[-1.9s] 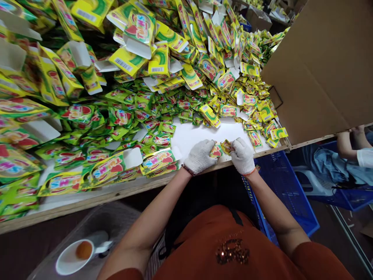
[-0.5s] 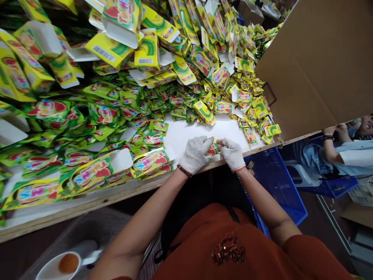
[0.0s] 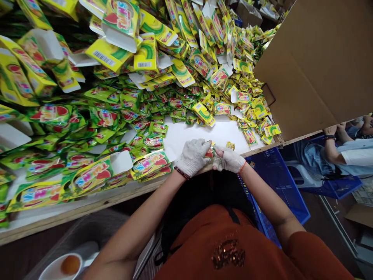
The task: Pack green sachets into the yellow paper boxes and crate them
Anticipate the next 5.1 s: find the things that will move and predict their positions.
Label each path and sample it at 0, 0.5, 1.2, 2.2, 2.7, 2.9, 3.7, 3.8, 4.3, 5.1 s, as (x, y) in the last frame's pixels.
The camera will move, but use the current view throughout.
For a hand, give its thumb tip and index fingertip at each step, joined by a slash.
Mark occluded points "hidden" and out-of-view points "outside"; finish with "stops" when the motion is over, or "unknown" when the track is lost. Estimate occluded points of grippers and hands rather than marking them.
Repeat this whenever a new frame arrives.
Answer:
bunch of green and yellow sachets: hidden hidden (216, 138) (221, 142) (220, 139) (220, 141) (211, 137) (210, 136) (220, 138) (226, 139)
left hand: (209, 155)/(210, 144) (197, 124)/(197, 119) (220, 137)/(216, 135) (219, 144)/(215, 146) (217, 143)/(214, 144) (219, 141)/(215, 140) (214, 136)/(212, 134) (212, 134)/(210, 133) (218, 136)/(217, 136) (223, 137)/(220, 138)
right hand: (212, 150)/(209, 154) (229, 149)/(229, 142) (214, 141)/(217, 142) (219, 141)/(219, 133) (221, 141)/(218, 135) (221, 142)/(216, 136) (227, 138)/(224, 137) (229, 147)/(228, 141) (222, 135)/(225, 136) (223, 141)/(224, 138)

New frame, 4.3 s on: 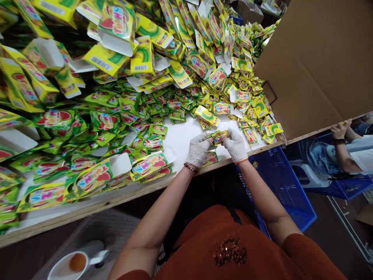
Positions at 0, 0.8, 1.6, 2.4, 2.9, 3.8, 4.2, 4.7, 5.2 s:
yellow paper box: (207, 116) (207, 116) (222, 141) (220, 145) (213, 151) (190, 155) stops
bunch of green and yellow sachets: (219, 138) (225, 139) (236, 141) (228, 142) hidden hidden hidden hidden hidden
bunch of green and yellow sachets: hidden hidden hidden hidden hidden hidden (220, 136) (221, 138) (230, 136)
left hand: (217, 136)/(216, 136) (222, 137)/(219, 138) (218, 149)/(219, 131) (214, 152)/(214, 138) (208, 156)/(210, 142) (199, 119)/(200, 118) (218, 131)/(215, 132) (221, 137)/(218, 134) (229, 134)/(227, 135)
right hand: (221, 135)/(224, 136) (222, 141)/(223, 138) (234, 138)/(235, 137) (227, 145)/(224, 141) (218, 161)/(211, 159) unknown

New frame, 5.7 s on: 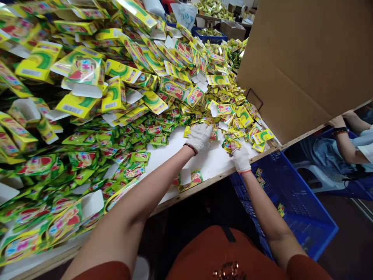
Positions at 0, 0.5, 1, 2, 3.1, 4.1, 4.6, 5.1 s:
yellow paper box: (212, 135) (209, 158) (210, 163) (203, 169) (162, 183) stops
bunch of green and yellow sachets: (231, 145) (225, 153) (223, 157) hidden hidden hidden hidden hidden
bunch of green and yellow sachets: hidden hidden hidden hidden (207, 134) (208, 152) (202, 148) (206, 149)
left hand: (210, 141)/(212, 129) (208, 164)/(208, 153) (208, 168)/(207, 157) (202, 172)/(204, 157) (189, 143)/(188, 145) (188, 145)/(183, 148) (203, 151)/(198, 151) (160, 107)/(159, 104)
right hand: (230, 141)/(230, 143) (223, 150)/(228, 152) (217, 157)/(223, 159) (207, 172)/(204, 173) (209, 135)/(210, 132) (207, 151)/(208, 149) (202, 150)/(205, 142) (209, 150)/(208, 143)

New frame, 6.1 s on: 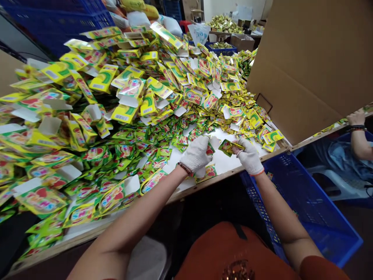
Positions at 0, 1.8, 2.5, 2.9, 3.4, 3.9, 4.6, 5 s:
yellow paper box: (182, 171) (182, 171) (182, 171) (182, 171) (182, 171) (182, 171) (182, 171) (180, 180)
yellow paper box: (209, 148) (229, 159) (224, 161) (224, 162) (223, 164) (224, 163) (227, 165) (226, 166)
right hand: (232, 148)/(230, 146) (233, 155)/(224, 152) (229, 155)/(228, 151) (228, 154)/(226, 152) (224, 154)/(224, 156) (230, 157)/(225, 157) (231, 165)/(222, 159) (232, 166)/(222, 159)

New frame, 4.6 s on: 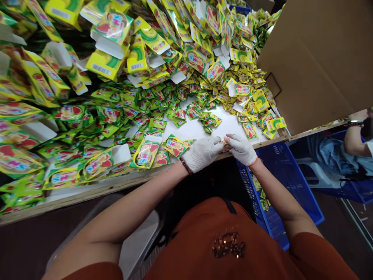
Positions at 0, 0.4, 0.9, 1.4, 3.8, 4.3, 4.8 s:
yellow paper box: (188, 145) (188, 145) (188, 145) (188, 145) (217, 139) (226, 140) (232, 140)
yellow paper box: (175, 146) (176, 154) (184, 143) (226, 139) hidden hidden hidden
yellow paper box: (226, 146) (225, 147) (272, 163) hidden hidden hidden hidden
left hand: (219, 149)/(225, 148) (190, 141)/(199, 138) (185, 143)/(185, 142) (223, 139)/(221, 131) (216, 136)/(211, 128) (224, 140)/(223, 130) (230, 137)/(227, 134)
right hand: (230, 147)/(221, 139) (231, 148)/(221, 140) (263, 147)/(263, 151) (229, 138)/(232, 133) (224, 140)/(230, 134) (232, 137)/(230, 136) (238, 134)/(236, 132)

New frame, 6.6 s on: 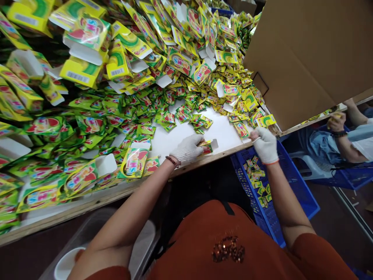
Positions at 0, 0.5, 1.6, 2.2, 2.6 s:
yellow paper box: (206, 147) (206, 144) (204, 149) (251, 154) hidden
yellow paper box: (135, 162) (135, 162) (135, 162) (130, 167) (172, 146)
left hand: (209, 147)/(205, 146) (205, 146)/(203, 135) (200, 147)/(204, 145) (157, 152)/(142, 145) (174, 140)/(164, 131)
right hand: (252, 132)/(253, 139) (212, 140)/(213, 136) (210, 142)/(206, 143) (248, 128)/(257, 137) (207, 143)/(209, 142)

